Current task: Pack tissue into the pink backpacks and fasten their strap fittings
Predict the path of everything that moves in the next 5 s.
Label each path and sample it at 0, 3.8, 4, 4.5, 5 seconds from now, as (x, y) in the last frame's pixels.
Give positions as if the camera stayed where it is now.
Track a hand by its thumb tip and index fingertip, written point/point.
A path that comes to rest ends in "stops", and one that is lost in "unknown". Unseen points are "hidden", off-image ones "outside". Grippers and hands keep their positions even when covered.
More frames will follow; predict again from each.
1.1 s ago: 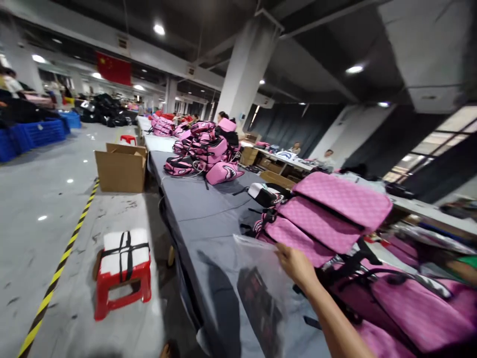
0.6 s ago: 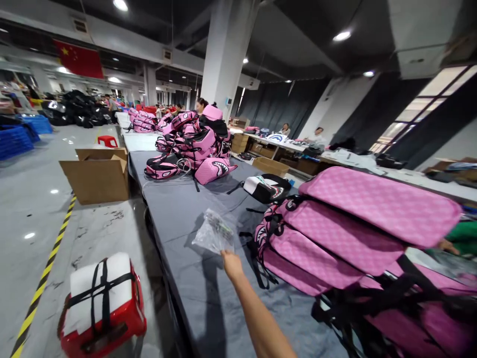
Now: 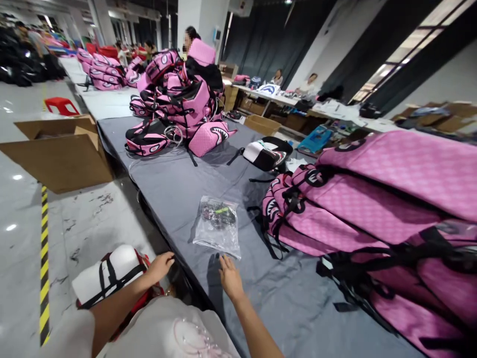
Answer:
pink backpack with black back panel: hidden (132, 125) (141, 150) (161, 204) (159, 207)
green pen-shaped tool: (221, 210) hidden hidden (177, 222) (170, 220)
left hand: (172, 260)/(175, 256) (116, 96)/(111, 92) unknown

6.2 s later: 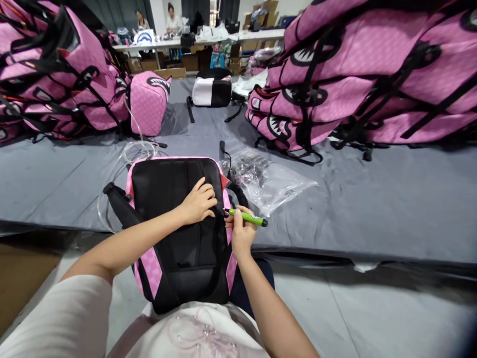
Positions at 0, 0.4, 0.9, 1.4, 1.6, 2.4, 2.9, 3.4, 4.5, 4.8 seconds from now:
pink backpack with black back panel: (183, 234) (181, 229) (181, 227) (181, 228) (181, 230) (179, 243) (201, 255) (212, 265) (213, 252) (211, 252)
green pen-shaped tool: (247, 217) (238, 215) (240, 212) (239, 210) (241, 211) (257, 265) (232, 228) (213, 247) (218, 221) (218, 218)
left hand: (215, 215)/(214, 205) (214, 215)/(212, 209) (215, 214)/(213, 208) (215, 214)/(213, 208) (215, 215)/(211, 209) (208, 226)/(195, 218) (194, 208)/(201, 201) (195, 203)/(201, 176) (202, 208)/(209, 178) (201, 205)/(208, 179)
right hand: (237, 210)/(236, 210) (226, 207)/(226, 211) (226, 205)/(226, 210) (225, 205)/(225, 210) (225, 207)/(224, 211) (236, 239)/(234, 224) (217, 214)/(214, 204) (205, 234)/(201, 225) (207, 221)/(207, 215) (206, 223)/(204, 217)

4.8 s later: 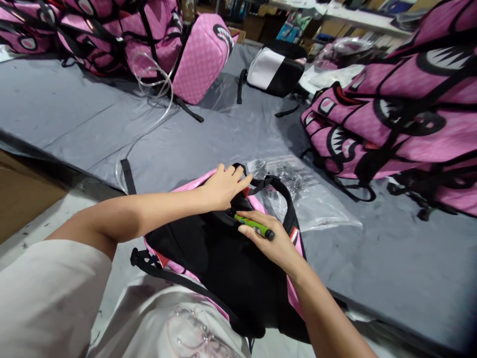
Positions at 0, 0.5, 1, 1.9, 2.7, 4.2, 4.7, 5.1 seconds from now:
pink backpack with black back panel: (227, 254) (226, 249) (222, 245) (228, 246) (229, 246) (234, 260) (234, 253) (232, 253)
green pen-shaped tool: (254, 226) (250, 223) (243, 219) (249, 224) (245, 222) (234, 224) (219, 214) (221, 216)
left hand: (230, 201)/(251, 175) (231, 198)/(249, 176) (231, 198)/(248, 177) (231, 196)/(246, 180) (230, 196)/(246, 180) (197, 190)/(236, 175) (197, 192)/(231, 171) (197, 191)/(231, 171)
right hand: (238, 226)/(235, 217) (238, 221)/(237, 213) (233, 219)/(233, 213) (237, 214)/(237, 214) (238, 214)/(236, 215) (222, 217)/(223, 213) (212, 212)/(209, 205) (212, 210)/(209, 202)

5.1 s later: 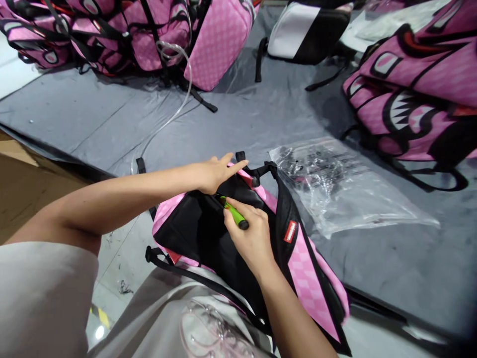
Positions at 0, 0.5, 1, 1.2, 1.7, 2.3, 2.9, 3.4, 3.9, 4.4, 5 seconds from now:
clear plastic bag of strap fittings: (343, 186) (343, 186) (343, 186) (343, 186) (343, 186) (343, 186) (343, 186) (334, 182) (335, 183) (337, 188) (339, 192)
pink backpack with black back panel: (250, 254) (248, 251) (248, 249) (249, 249) (246, 247) (247, 249) (238, 249) (231, 244) stops
green pen-shaped tool: (235, 214) (232, 212) (230, 211) (230, 212) (231, 209) (230, 210) (231, 212) (363, 218) hidden hidden hidden
right hand: (225, 207)/(221, 198) (225, 207)/(221, 198) (225, 208)/(220, 199) (225, 207)/(220, 197) (223, 207)/(219, 197) (225, 206)/(220, 197) (223, 207)/(218, 200) (368, 221)/(359, 215) (332, 185)/(339, 170) (308, 204)/(312, 194) (347, 227)/(335, 219)

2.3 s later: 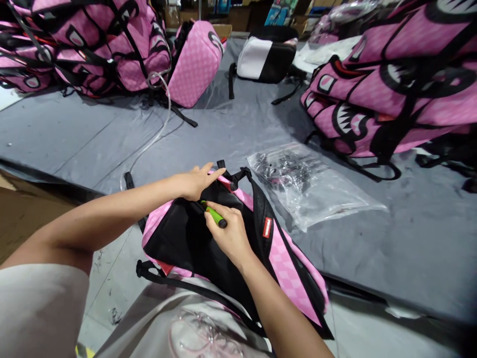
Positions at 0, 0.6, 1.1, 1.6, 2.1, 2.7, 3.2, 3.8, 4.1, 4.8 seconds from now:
pink backpack with black back panel: (234, 251) (226, 252) (220, 248) (223, 248) (223, 247) (223, 250) (219, 254) (219, 256) (224, 277) (222, 270)
green pen-shaped tool: (215, 216) (216, 217) (331, 211) hidden hidden hidden (345, 253) (360, 262) (386, 278) (239, 209)
pink buckle with black strap: hidden hidden hidden hidden hidden (312, 222) (329, 227) (330, 228) (310, 264) (224, 207)
left hand: (195, 194)/(225, 169) (194, 193)/(223, 170) (193, 192)/(222, 169) (194, 193)/(221, 170) (194, 192)/(221, 170) (194, 193)/(222, 170) (199, 198)/(222, 170) (200, 197)/(221, 169) (273, 241)/(273, 225) (187, 220)/(175, 188)
right hand: (210, 212)/(205, 204) (208, 213)/(203, 207) (335, 214)/(328, 209) (303, 185)/(307, 171) (286, 203)/(288, 194) (319, 221)/(309, 214) (330, 213)/(331, 224) (339, 231)/(346, 237) (334, 262)/(339, 253) (240, 214)/(229, 210)

